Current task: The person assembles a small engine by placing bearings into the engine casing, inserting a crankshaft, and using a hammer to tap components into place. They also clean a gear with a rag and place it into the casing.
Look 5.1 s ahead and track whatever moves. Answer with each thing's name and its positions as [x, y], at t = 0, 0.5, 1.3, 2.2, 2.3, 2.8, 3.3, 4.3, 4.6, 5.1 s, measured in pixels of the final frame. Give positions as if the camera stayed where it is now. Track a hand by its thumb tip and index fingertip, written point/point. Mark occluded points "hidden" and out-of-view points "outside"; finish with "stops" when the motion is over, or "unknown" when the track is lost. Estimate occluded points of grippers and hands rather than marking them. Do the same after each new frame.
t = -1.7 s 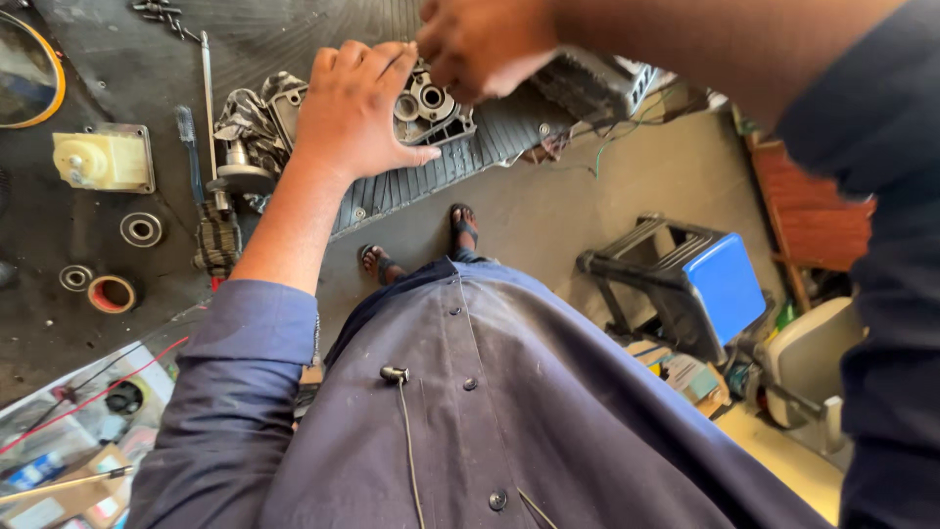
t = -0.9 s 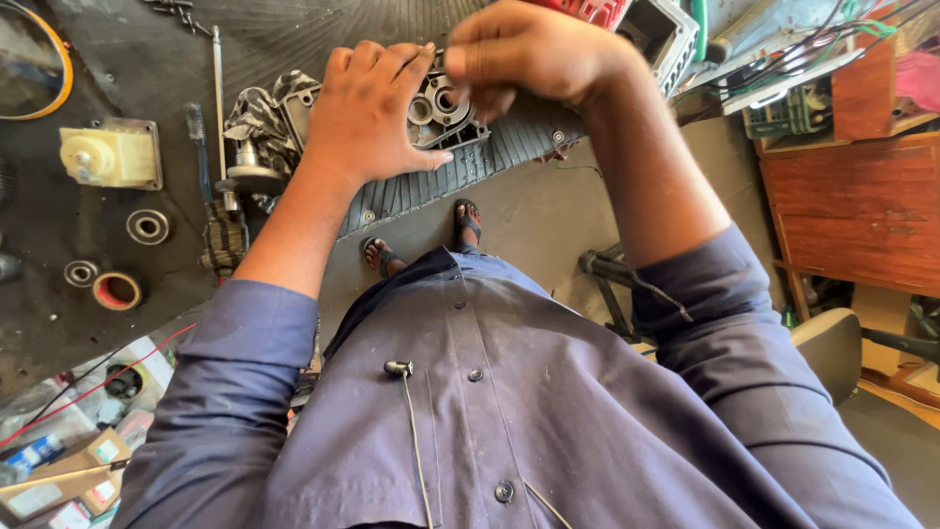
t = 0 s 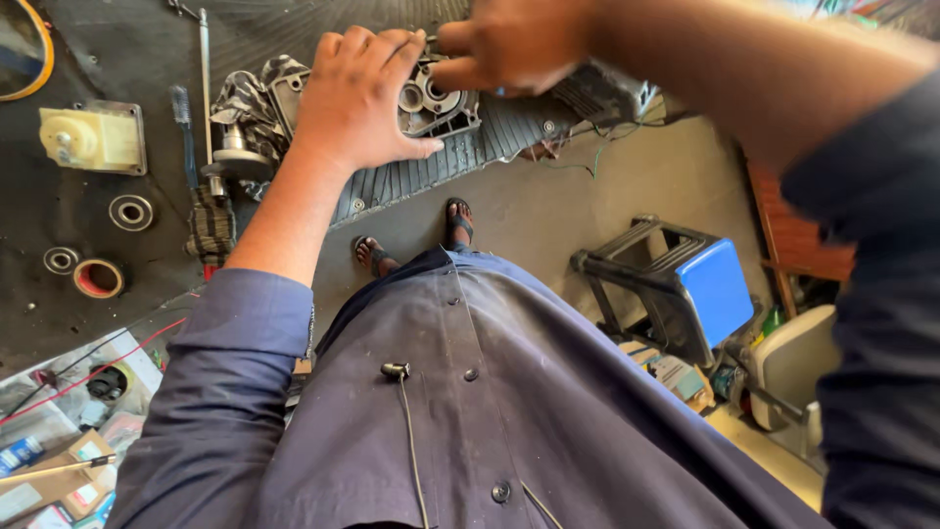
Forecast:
grey metal engine casing: [382, 106] [378, 103] [382, 104] [376, 105] [375, 105] [376, 107] [373, 106] [356, 111] stops
left hand: [431, 150]/[417, 37] [430, 151]/[416, 34] [431, 151]/[416, 37] [439, 112]/[426, 104] [434, 106]/[426, 100] [449, 103]/[444, 95] [455, 104]/[448, 93] [459, 156]/[458, 64] [456, 136]/[435, 28] [454, 138]/[440, 33]
right hand: [490, 92]/[461, 75] [444, 74]/[474, 56] outside/[473, 43] [441, 90]/[459, 77] [439, 91]/[458, 78] [417, 63]/[452, 61] [450, 56]/[515, 75] [450, 118]/[463, 85] [444, 98]/[469, 85] [440, 105]/[466, 95]

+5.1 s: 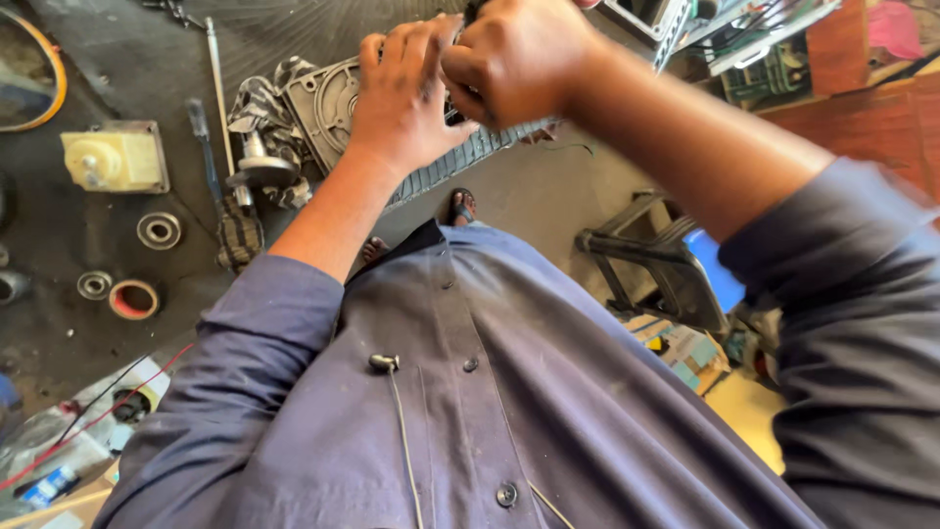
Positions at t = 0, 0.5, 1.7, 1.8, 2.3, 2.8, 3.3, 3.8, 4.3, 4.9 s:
grey metal engine casing: [374, 110] [388, 98] [399, 97] [399, 97] [391, 103] [392, 100] [430, 74] [446, 88] [431, 76] [404, 104]
steel crankshaft with disc: [261, 168] [261, 168] [261, 168] [261, 168] [261, 168] [261, 168] [261, 168] [269, 177] [195, 136] [296, 151]
left hand: [468, 127]/[451, 20] [458, 93]/[440, 47] [307, 129]/[325, 135] [328, 135]/[275, 98] [365, 156]/[345, 131] [44, 305]/outside [104, 314]/[58, 304] [270, 179]/[244, 155] [172, 139]/[140, 128] [269, 159]/[244, 133]
right hand: [458, 93]/[483, 80] outside outside outside [449, 110]/[431, 17] [424, 148]/[361, 39] [459, 136]/[442, 30] [497, 76]/[401, 83] [472, 81]/[388, 88] [444, 143]/[371, 129]

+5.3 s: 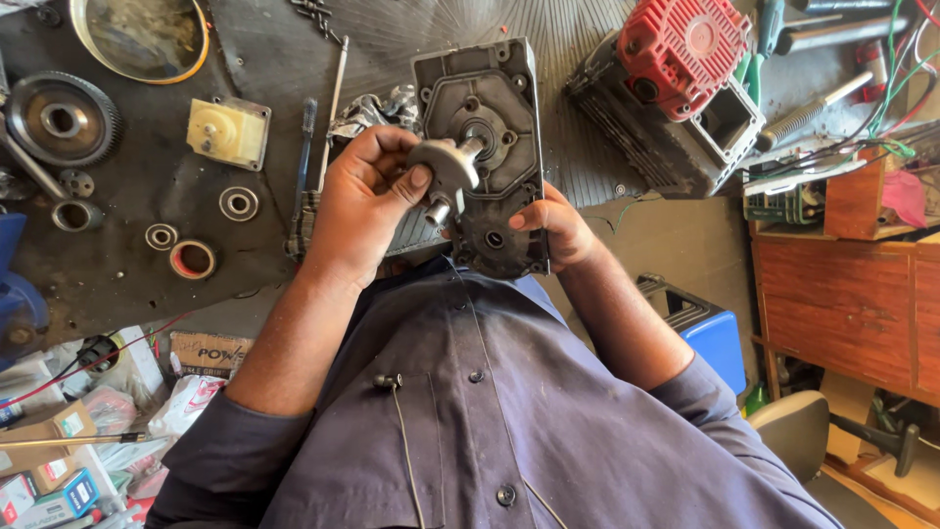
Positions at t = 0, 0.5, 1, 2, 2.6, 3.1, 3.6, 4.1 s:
grey metal engine casing: [485, 159] [480, 165] [473, 183] [527, 157] [497, 169] [524, 176] [480, 211] [201, 405]
steel crankshaft with disc: [446, 169] [461, 166] [455, 202] [535, 191] [520, 211] [549, 212] [521, 241] [235, 436]
left hand: [430, 168]/[422, 150] [443, 165]/[434, 148] [431, 213]/[387, 122] [563, 181]/[498, 126] [547, 213]/[463, 180] [575, 210]/[490, 184] [543, 260]/[458, 220] [204, 498]/[131, 441]
right hand: [523, 223]/[465, 183] [521, 237]/[458, 191] [515, 269]/[474, 208] [539, 197]/[563, 127] [550, 218]/[513, 145] [575, 217]/[555, 142] [542, 257]/[533, 149] [265, 452]/[180, 364]

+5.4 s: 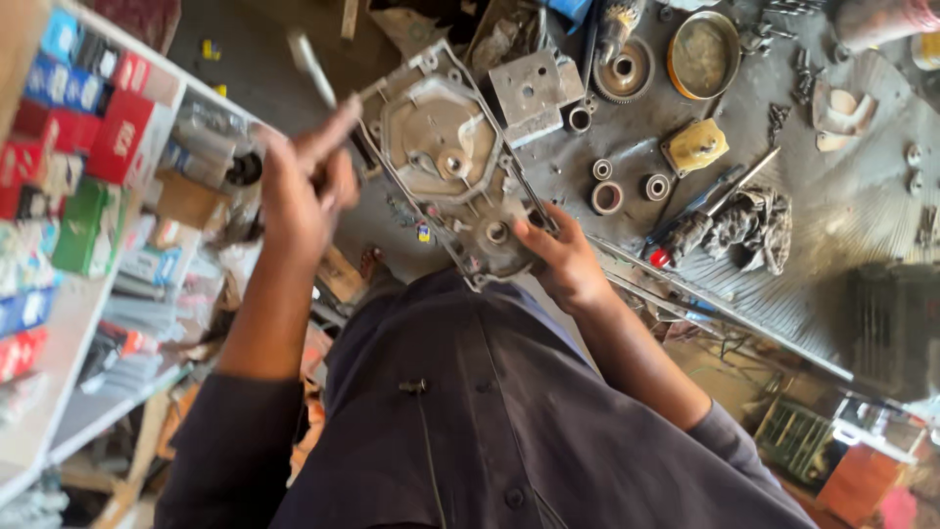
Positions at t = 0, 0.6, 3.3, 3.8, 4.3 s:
grey metal engine casing: [455, 165] [452, 166] hidden hidden [456, 192]
metal vise handle: [323, 85] [360, 158] hidden hidden hidden
left hand: [262, 143]/[355, 120] [328, 219]/[348, 203] unknown
right hand: [520, 221]/[508, 205] [550, 251]/[533, 219] outside outside [917, 406]/[885, 392]

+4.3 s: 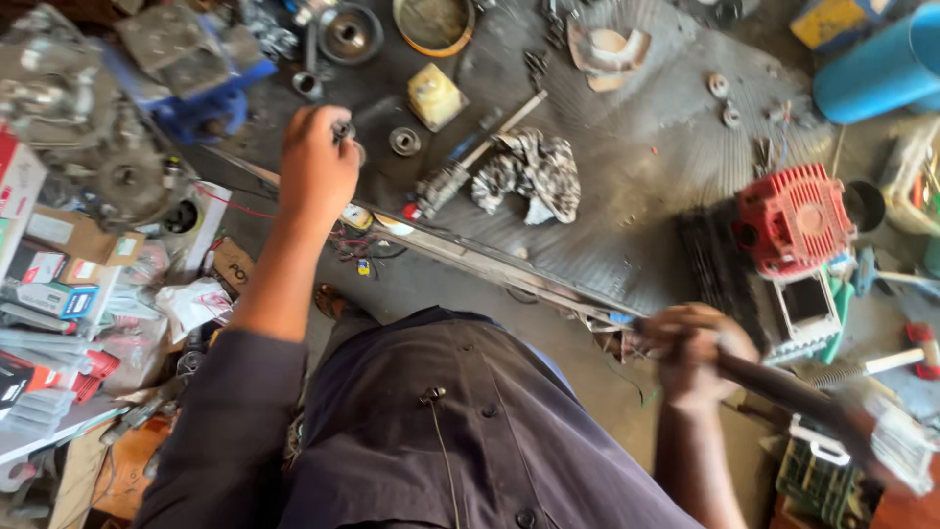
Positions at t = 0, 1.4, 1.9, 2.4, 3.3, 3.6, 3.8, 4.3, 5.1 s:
red-headed hammer: [801, 400] [571, 181] [580, 178] [436, 137] outside outside outside outside [602, 249]
steel punch rod: hidden hidden outside outside [15, 39] [34, 44] [31, 45] [1, 49] outside
right hand: [704, 345]/[681, 336] [536, 199]/[546, 199] [561, 199]/[557, 187] [389, 184]/[417, 146] outside outside outside outside/[73, 55] [573, 284]/[611, 260]

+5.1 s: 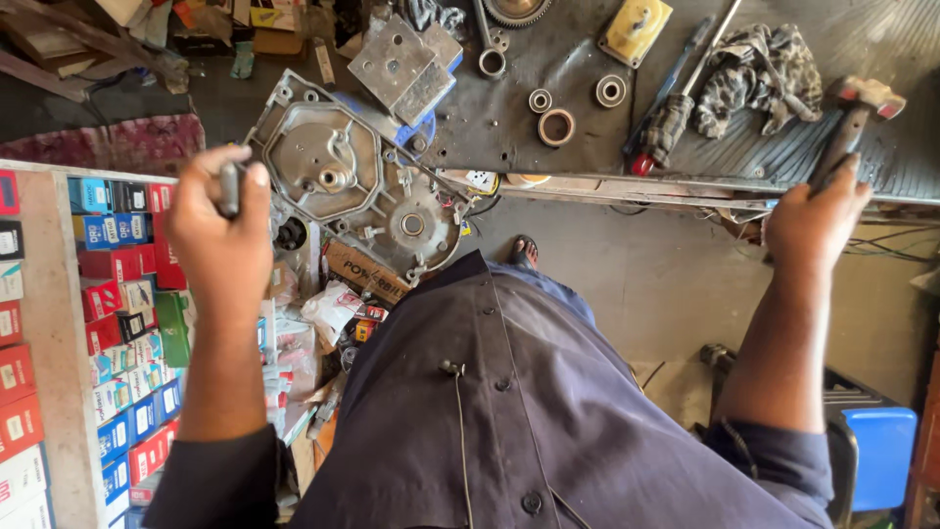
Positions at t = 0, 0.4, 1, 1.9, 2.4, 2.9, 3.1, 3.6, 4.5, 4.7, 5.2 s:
grey metal engine casing: [352, 179] [352, 179] [309, 164] [369, 213] [357, 147] [365, 145] [431, 118] [397, 155] [367, 173] [382, 167] [368, 167]
steel crankshaft with disc: [319, 162] [319, 162] [323, 154] [329, 213] [330, 117] [353, 111] [384, 112] [384, 133] [357, 160] [370, 144] [354, 144]
steel punch rod: [231, 191] [253, 233] [277, 250] [226, 162] [213, 82] [213, 155] [213, 178] [297, 214] [314, 202] [201, 181] [284, 191]
metal vise handle: hidden hidden [301, 211] [301, 211] [301, 211] [301, 211] [301, 211] [297, 175] [328, 182] [255, 164] [304, 164]
left hand: [257, 169]/[236, 160] [280, 212]/[275, 204] [300, 233]/[298, 213] [274, 156]/[269, 144] [252, 72]/[232, 57] [189, 85]/[201, 99] [238, 169]/[261, 209] [303, 191]/[321, 181] [326, 201]/[327, 155] [250, 181]/[246, 167] [310, 181]/[306, 180]
right hand: [809, 188]/[858, 148] [619, 187]/[658, 103] [373, 262]/[379, 130] [428, 229]/[389, 215] [425, 138]/[423, 146] [444, 129]/[437, 159] [473, 124]/[448, 156] [437, 135]/[442, 151] [413, 163]/[428, 158] [427, 156]/[437, 165] [415, 153]/[426, 163]

